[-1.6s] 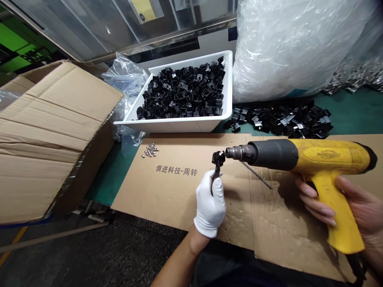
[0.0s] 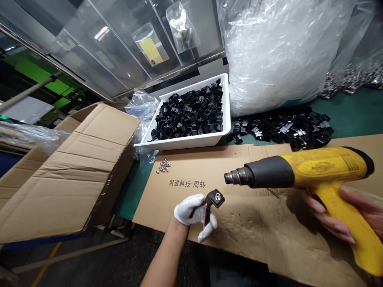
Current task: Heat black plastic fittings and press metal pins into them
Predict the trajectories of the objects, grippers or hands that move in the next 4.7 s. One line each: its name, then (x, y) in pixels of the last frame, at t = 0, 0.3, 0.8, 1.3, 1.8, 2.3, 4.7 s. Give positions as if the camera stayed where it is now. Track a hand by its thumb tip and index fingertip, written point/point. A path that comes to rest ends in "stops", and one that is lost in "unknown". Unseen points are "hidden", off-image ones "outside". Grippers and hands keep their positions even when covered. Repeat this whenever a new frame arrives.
yellow and black heat gun: (314, 171) (316, 180) (319, 179) (322, 177) (321, 177) (320, 177) hidden
black plastic fitting with metal pin: (217, 199) (214, 204) (221, 207) (223, 206) (224, 207) (224, 207) (215, 186)
left hand: (203, 197)/(215, 229) (201, 201)/(210, 233) (207, 202)/(211, 234) (209, 202)/(212, 237) (210, 202)/(212, 238) (208, 203)/(212, 239) (217, 185)/(215, 189)
right hand: (338, 194)/(320, 206) (339, 203)/(320, 212) unknown

